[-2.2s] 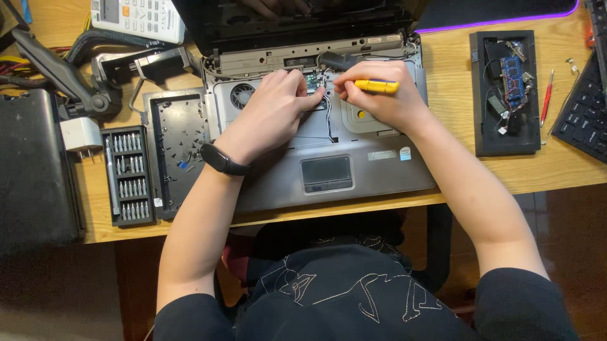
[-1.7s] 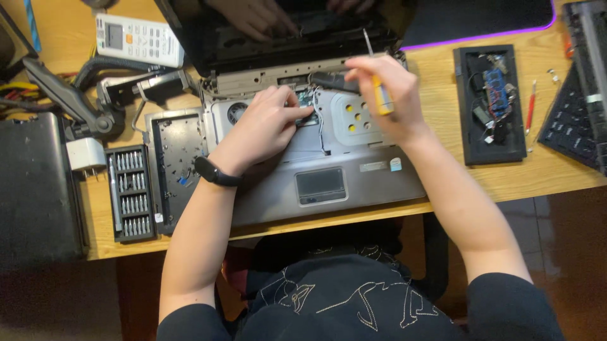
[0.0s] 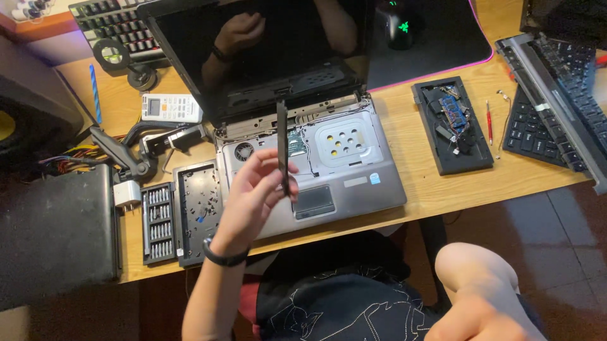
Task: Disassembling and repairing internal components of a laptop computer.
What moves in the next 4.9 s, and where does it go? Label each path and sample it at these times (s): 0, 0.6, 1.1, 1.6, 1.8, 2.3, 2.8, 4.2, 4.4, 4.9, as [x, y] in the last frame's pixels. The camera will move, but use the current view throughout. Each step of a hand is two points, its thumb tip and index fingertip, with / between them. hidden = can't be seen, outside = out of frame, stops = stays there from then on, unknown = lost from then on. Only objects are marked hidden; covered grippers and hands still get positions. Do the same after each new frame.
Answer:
yellow-handled screwdriver: hidden [382, 215] [388, 203] [416, 231] [369, 231] [360, 229] [361, 220] [364, 220] [356, 223] [481, 114]
long black plastic laptop part: [283, 147] [309, 200] [323, 212] [299, 194] [316, 199] [319, 198] [315, 195] [318, 201] [317, 201] [469, 92]
left hand: [279, 173]/[285, 154] [327, 213]/[317, 195] [324, 225]/[321, 202] [291, 209]/[288, 196] [305, 215]/[303, 199] [309, 216]/[309, 196] [309, 217]/[306, 200] [333, 207]/[320, 182] [329, 198]/[316, 184] [342, 200]/[346, 194]

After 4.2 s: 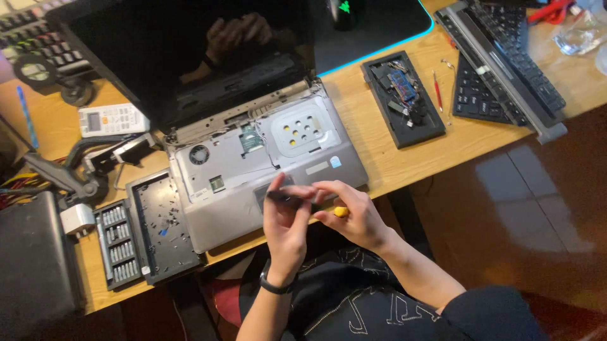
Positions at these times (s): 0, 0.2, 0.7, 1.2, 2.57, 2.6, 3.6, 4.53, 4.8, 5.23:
yellow-handled screwdriver: [339, 211] [334, 212] [442, 83] [411, 86] [339, 175] [335, 181] [279, 203] [343, 141] [347, 154] [347, 154]
long black plastic laptop part: [289, 199] [288, 199] [424, 66] hidden [424, 86] stops
left hand: [306, 202]/[288, 179] [300, 194]/[284, 182] [313, 194]/[316, 187] [320, 193]/[323, 185] [309, 223]/[303, 185] [309, 222]/[302, 186] [260, 206]/[262, 201] [295, 219]/[294, 192] [289, 217]/[290, 195] [298, 223]/[292, 194]
right hand: [316, 208]/[317, 187] [313, 215]/[315, 183] [426, 87]/[438, 79] [412, 94]/[417, 88] [340, 186]/[345, 179] [339, 190]/[343, 183] [304, 214]/[298, 199] [362, 147]/[361, 132] [344, 129]/[347, 107] unknown

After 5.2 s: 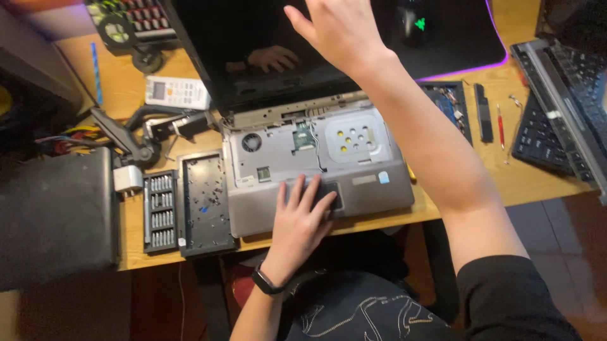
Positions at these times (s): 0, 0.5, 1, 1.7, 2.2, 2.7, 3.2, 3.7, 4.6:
silver and black laptop: [305, 133] [313, 132] [317, 147] [320, 162] [327, 168] [321, 158] [314, 155] [320, 161] [320, 162]
yellow-handled screwdriver: [411, 172] [411, 172] [411, 172] [411, 172] [411, 172] [411, 172] [411, 172] [419, 163] [487, 137]
left hand: [330, 224]/[332, 195] [334, 199]/[322, 147] [332, 198]/[321, 145] [334, 194]/[324, 153] [330, 259]/[326, 242] [294, 232]/[299, 206] [293, 231]/[297, 205] [293, 232]/[296, 199] [316, 227]/[316, 188]

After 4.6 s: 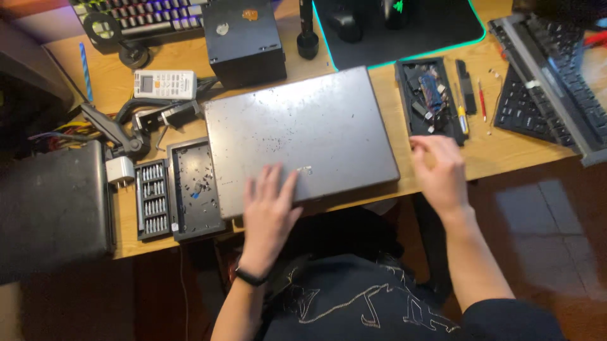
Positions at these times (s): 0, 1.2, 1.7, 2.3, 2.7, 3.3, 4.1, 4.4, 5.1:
silver and black laptop: [299, 142] [334, 77] [290, 111] [318, 151] [312, 141] [313, 143] [305, 141] stops
black screwdriver bit case: [153, 199] [153, 199] [153, 199] [153, 199] [153, 199] [153, 199] [153, 199] [153, 199] [141, 195]
left hand: [299, 208]/[295, 168] [346, 133]/[335, 63] [212, 178]/[179, 160] [245, 218]/[235, 210] [248, 211]/[231, 192] [262, 227]/[223, 191] [260, 218]/[222, 189] [191, 202]/[176, 192] [159, 205]/[125, 200]
right hand: [421, 142]/[417, 135] [347, 173]/[338, 154] [396, 137]/[390, 121] [370, 104]/[369, 90] [384, 100]/[379, 85] [369, 113]/[377, 83] [366, 116]/[371, 91] [361, 129]/[366, 103] [359, 136]/[359, 116]

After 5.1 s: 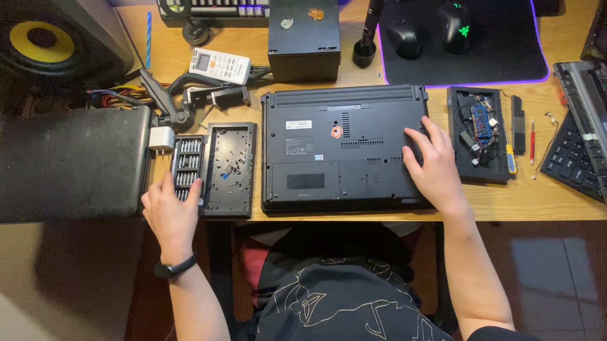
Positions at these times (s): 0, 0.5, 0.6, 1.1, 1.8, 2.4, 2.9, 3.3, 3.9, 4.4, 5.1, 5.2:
black screwdriver bit case: [188, 170] [180, 166] [170, 167] [321, 190] [338, 191] [337, 186] [334, 186] [330, 188] [329, 192] [333, 199] [328, 194] [329, 194]
silver precision screwdriver handle: [175, 166] [164, 161] [151, 164] [310, 179] [325, 184] [331, 186] [321, 181] [316, 187] [313, 193] [318, 193] hidden hidden
left hand: [197, 182]/[167, 172] [180, 168]/[179, 171] [170, 173]/[173, 173] [313, 196]/[319, 194] [334, 199]/[333, 191] [332, 198]/[331, 178] [327, 198]/[330, 181] [327, 198]/[324, 182] [329, 198]/[325, 182] [326, 195]/[329, 184] [320, 192]/[317, 164] [321, 192]/[317, 163]
right hand: [405, 151]/[408, 131] [407, 152]/[411, 133] [407, 152]/[412, 133] [320, 181]/[322, 150] [325, 175]/[329, 154] [334, 167]/[334, 160] [346, 159]/[346, 155] [333, 183]/[337, 170] [330, 183]/[331, 162] [333, 190]/[327, 173] [323, 187]/[315, 164] [321, 188]/[315, 167]

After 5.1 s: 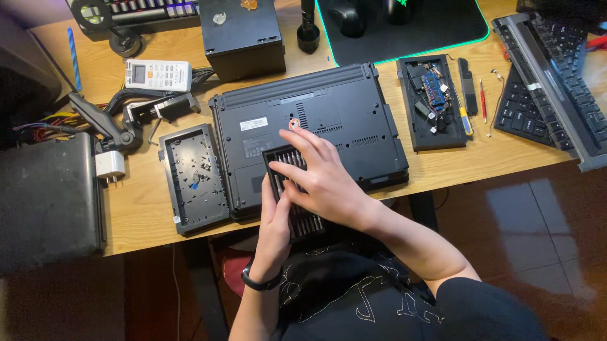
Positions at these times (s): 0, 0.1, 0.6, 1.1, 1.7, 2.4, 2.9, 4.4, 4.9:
black screwdriver bit case: [294, 192] [294, 192] [293, 189] [283, 183] [288, 189] [293, 190] [290, 190] stops
left hand: [286, 191]/[278, 163] [287, 191]/[278, 162] [291, 190]/[278, 162] [292, 194]/[271, 162] [296, 193]/[279, 163] [293, 198]/[282, 166] [257, 191]/[282, 166] [278, 188]/[281, 164] [276, 182]/[287, 163]
right hand: [287, 186]/[273, 165] [284, 188]/[275, 168] [281, 190]/[278, 169] [279, 210]/[274, 187] [275, 191]/[282, 178] [273, 186]/[279, 177] [276, 192]/[276, 179] [346, 183]/[332, 181] [321, 216]/[310, 208]

